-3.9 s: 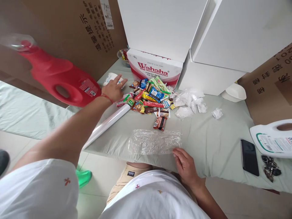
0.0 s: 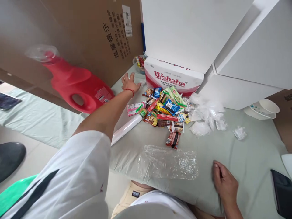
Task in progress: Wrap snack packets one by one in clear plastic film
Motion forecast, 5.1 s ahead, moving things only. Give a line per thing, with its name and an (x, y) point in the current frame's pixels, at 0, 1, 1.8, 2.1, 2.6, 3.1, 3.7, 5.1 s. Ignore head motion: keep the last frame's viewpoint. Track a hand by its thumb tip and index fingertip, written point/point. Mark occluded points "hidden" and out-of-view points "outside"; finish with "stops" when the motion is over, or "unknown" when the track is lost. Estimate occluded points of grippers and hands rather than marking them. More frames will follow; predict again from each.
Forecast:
clear plastic film sheet: (168, 162) (168, 162) (163, 164) (164, 178) (170, 179) (177, 185) (186, 167) (197, 169)
crumpled plastic film wad: hidden (227, 102) (226, 124) stops
left hand: (141, 85)/(134, 75) (215, 116)/(222, 102) (154, 146)/(155, 144) (172, 157)/(170, 157) (169, 160)/(163, 164) (174, 168)/(169, 173) (165, 152)/(160, 156) (171, 165)/(166, 163)
right hand: (215, 167)/(214, 163) (217, 166)/(213, 162) (173, 157)/(169, 157) (182, 172)/(174, 170) (192, 181)/(184, 179) (183, 167)/(176, 163) (210, 183)/(203, 182) (223, 163)/(225, 151)

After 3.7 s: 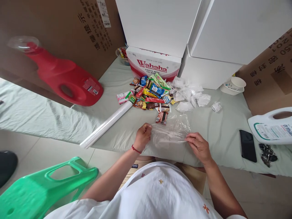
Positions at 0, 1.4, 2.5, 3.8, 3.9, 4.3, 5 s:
clear plastic film sheet: (170, 131) (178, 131) (186, 143) (182, 144) (182, 144) (183, 147) (180, 144)
left hand: (153, 125)/(150, 130) (158, 132)/(156, 134) (165, 127)/(161, 128) (166, 137)/(164, 125) (169, 137)/(168, 128) (174, 131)/(173, 128) (170, 128)/(167, 130)
right hand: (189, 140)/(184, 140) (198, 124)/(201, 118) (209, 151)/(203, 147) unknown

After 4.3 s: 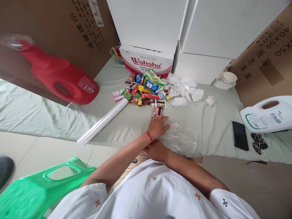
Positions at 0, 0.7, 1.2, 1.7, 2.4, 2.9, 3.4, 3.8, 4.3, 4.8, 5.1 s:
clear plastic film sheet: (178, 139) (175, 137) (171, 136) (166, 135) (167, 132) (164, 137) stops
long yellow snack packet: (144, 90) (144, 90) (144, 90) (144, 90) (144, 90) (144, 90) (142, 90) (153, 104) (151, 134) (155, 132) (156, 125)
long red snack packet: (150, 96) (150, 96) (150, 96) (150, 96) (150, 96) (149, 92) (151, 104) (153, 115) (155, 132) (155, 128) (155, 129)
left hand: (169, 125)/(168, 122) (166, 122)/(163, 124) (157, 120)/(157, 124) (146, 118)/(145, 121) (149, 133)/(151, 122) (148, 136)/(149, 123) unknown
right hand: (145, 149)/(142, 148) (144, 154)/(142, 153) (177, 120)/(187, 111) (180, 116)/(182, 118) (180, 108)/(181, 107) (150, 95)/(149, 91) (145, 95)/(146, 91) (152, 110)/(157, 107) (158, 133)/(157, 129) (159, 133)/(159, 130) (159, 129)/(159, 125)

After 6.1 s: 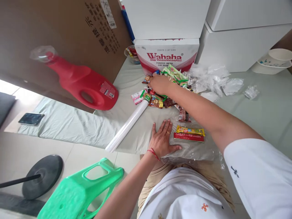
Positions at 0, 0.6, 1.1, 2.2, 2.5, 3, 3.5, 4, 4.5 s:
clear plastic film sheet: (194, 143) (194, 143) (194, 143) (187, 141) (187, 142) (194, 144) (192, 143) (190, 144) (190, 142)
long red snack packet: (152, 92) (193, 96) (183, 132) (183, 132) (184, 132) (194, 134) (194, 134) (188, 133) (189, 131)
left hand: (181, 146)/(173, 123) (182, 147)/(173, 123) (182, 147)/(171, 122) (167, 132)/(166, 129) (165, 125)/(163, 119) (181, 137)/(182, 126) (171, 127)/(167, 117) (174, 129)/(172, 131) (166, 140)/(178, 138)
right hand: (154, 87)/(153, 88) (183, 94)/(181, 92) (183, 132)/(179, 123) (184, 143)/(178, 140) (185, 145)/(180, 141) (221, 143)/(217, 137) (219, 131)/(217, 131) (201, 137)/(193, 132) (197, 173)/(193, 157)

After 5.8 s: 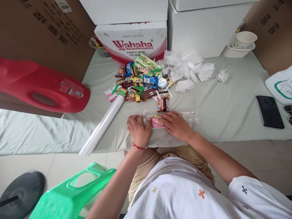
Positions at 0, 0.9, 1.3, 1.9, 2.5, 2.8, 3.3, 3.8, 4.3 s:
clear plastic film sheet: (168, 120) (172, 124) (180, 129) (179, 126) (178, 127) (176, 127) (166, 121) (168, 122) (169, 123)
long yellow snack packet: (159, 117) (166, 121) (169, 122) (169, 121) (170, 121) (169, 121) (161, 118) (170, 118) (170, 119)
long red snack packet: (157, 125) (165, 128) (173, 130) (173, 128) (173, 130) (173, 129) (172, 128) (170, 128) (169, 127)
long red snack packet: (157, 122) (165, 125) (172, 128) (172, 126) (173, 127) (173, 127) (171, 126) (170, 125) (169, 124)
left hand: (148, 118)/(146, 118) (157, 121)/(157, 123) (164, 126)/(162, 120) (165, 125)/(162, 119) (165, 125)/(162, 119) (165, 125)/(162, 119) (162, 126)/(163, 125) (155, 127)/(159, 119) (156, 116)/(158, 118)
right hand: (164, 126)/(157, 121) (167, 130)/(162, 122) (200, 113)/(199, 106) (204, 121)/(205, 122) (209, 132)/(207, 129) (189, 129)/(190, 126) (163, 121)/(162, 124) (158, 130)/(158, 120) (169, 142)/(162, 138)

